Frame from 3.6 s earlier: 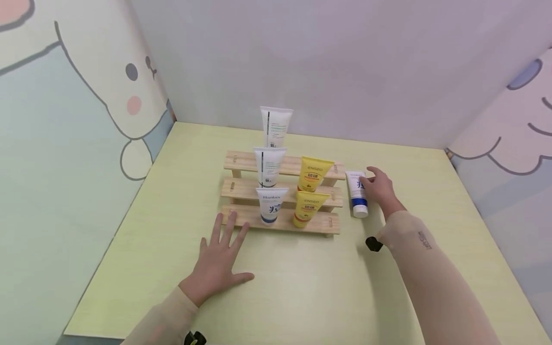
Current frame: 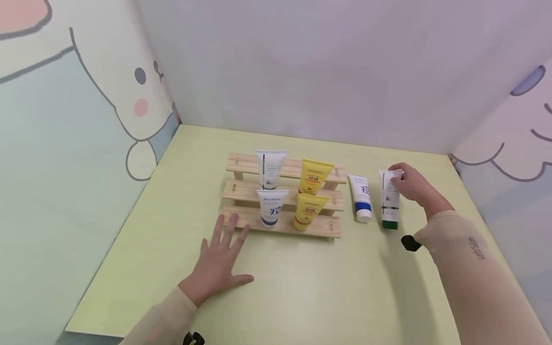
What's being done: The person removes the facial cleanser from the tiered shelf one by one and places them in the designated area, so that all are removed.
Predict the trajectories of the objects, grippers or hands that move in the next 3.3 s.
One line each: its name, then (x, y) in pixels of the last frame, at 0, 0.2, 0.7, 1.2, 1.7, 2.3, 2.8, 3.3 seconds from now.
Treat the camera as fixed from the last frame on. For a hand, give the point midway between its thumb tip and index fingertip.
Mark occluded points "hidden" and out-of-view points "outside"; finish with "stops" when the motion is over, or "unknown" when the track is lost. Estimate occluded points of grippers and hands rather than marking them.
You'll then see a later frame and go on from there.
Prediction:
right hand: (396, 173) (393, 174) (400, 176) (413, 150) (404, 181) (334, 168) (325, 169) (332, 164)

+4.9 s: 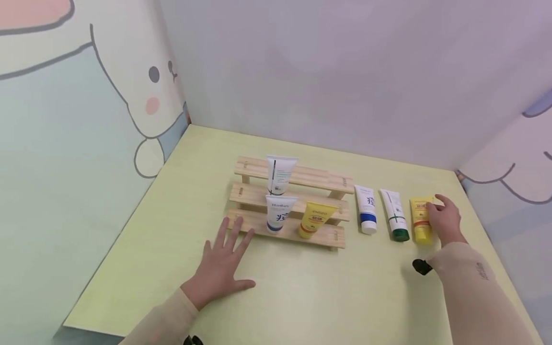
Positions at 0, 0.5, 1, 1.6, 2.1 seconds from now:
right hand: (444, 199) (451, 188) (399, 206) (324, 164) (279, 164)

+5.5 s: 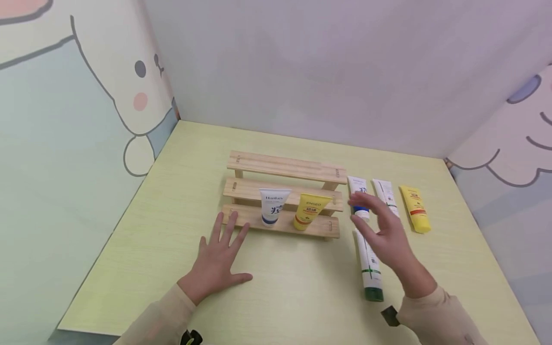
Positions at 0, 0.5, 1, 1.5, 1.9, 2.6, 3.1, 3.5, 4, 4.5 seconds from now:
yellow cleanser tube: (308, 211) (308, 211) (307, 211) (368, 200) (411, 233) (397, 266) stops
right hand: (357, 207) (324, 203) (318, 204) (389, 190) (421, 213) (399, 244) (414, 241) (396, 210) (298, 197) unknown

